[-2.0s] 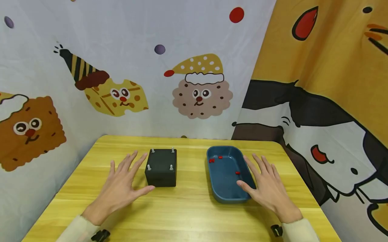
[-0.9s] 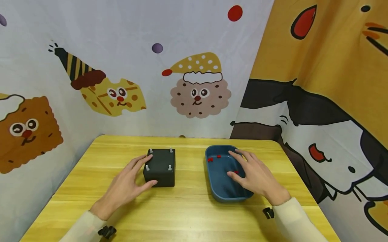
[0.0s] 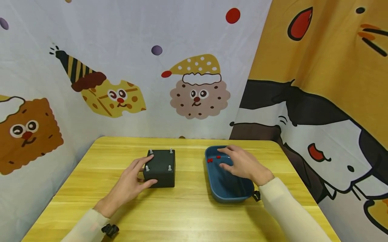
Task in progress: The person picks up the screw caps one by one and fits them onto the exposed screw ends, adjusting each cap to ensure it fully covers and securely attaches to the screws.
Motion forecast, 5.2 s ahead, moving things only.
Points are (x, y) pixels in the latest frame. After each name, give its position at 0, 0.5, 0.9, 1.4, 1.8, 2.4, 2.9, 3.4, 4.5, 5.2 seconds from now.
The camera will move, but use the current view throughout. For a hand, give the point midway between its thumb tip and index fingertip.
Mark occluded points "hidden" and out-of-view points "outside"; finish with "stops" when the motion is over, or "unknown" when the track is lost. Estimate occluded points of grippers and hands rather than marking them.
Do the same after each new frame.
small red screw cap: (209, 161) (209, 161) (209, 161) (209, 161) (209, 161) (210, 161) (210, 162) (209, 162) (217, 162) (216, 161)
right hand: (220, 159) (216, 159) (212, 160) (210, 162) (210, 162) (211, 165) (212, 164) (211, 164) (219, 164) (215, 162)

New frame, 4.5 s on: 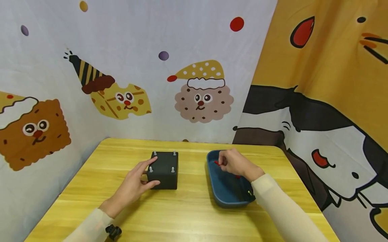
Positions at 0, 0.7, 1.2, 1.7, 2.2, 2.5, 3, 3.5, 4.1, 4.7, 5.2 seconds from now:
small red screw cap: (220, 165) (219, 163) (210, 163) (201, 163) (195, 165) (191, 164) (183, 165) (176, 166) (172, 167) stops
right hand: (221, 167) (218, 165) (209, 166) (200, 167) (194, 168) (190, 167) (182, 168) (176, 169) (172, 170) stops

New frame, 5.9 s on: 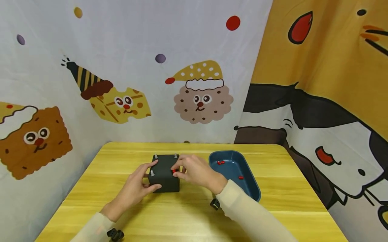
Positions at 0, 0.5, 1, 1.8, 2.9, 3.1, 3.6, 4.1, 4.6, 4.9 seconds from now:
right hand: (173, 175) (178, 175) (198, 165) (216, 159) (219, 165) (219, 165) (220, 166) (220, 164) (220, 161) (218, 158)

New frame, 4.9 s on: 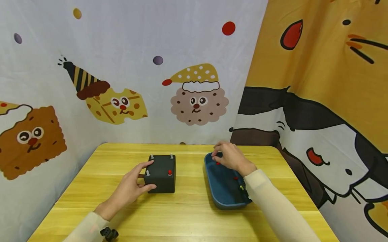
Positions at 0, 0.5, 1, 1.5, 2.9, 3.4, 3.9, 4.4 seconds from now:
small red screw cap: (213, 157) (206, 158) (196, 162) (184, 165) (157, 168) (149, 170) stops
right hand: (214, 159) (206, 160) (194, 165) (184, 168) (156, 171) (149, 171) stops

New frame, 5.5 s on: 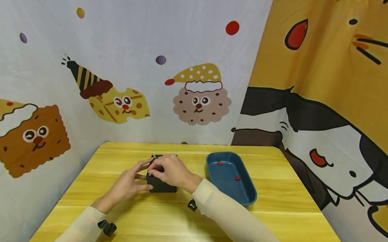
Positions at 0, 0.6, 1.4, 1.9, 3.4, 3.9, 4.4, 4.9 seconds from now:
right hand: (149, 172) (149, 172) (152, 175) (152, 175) (166, 172) (177, 171) (184, 170) (192, 165)

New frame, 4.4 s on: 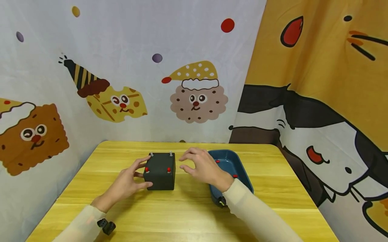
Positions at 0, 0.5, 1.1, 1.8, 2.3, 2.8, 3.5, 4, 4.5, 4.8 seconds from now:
right hand: (180, 166) (188, 162) (199, 157) (208, 154) (212, 155) (213, 156) (214, 159) (215, 160) (216, 162) (216, 163)

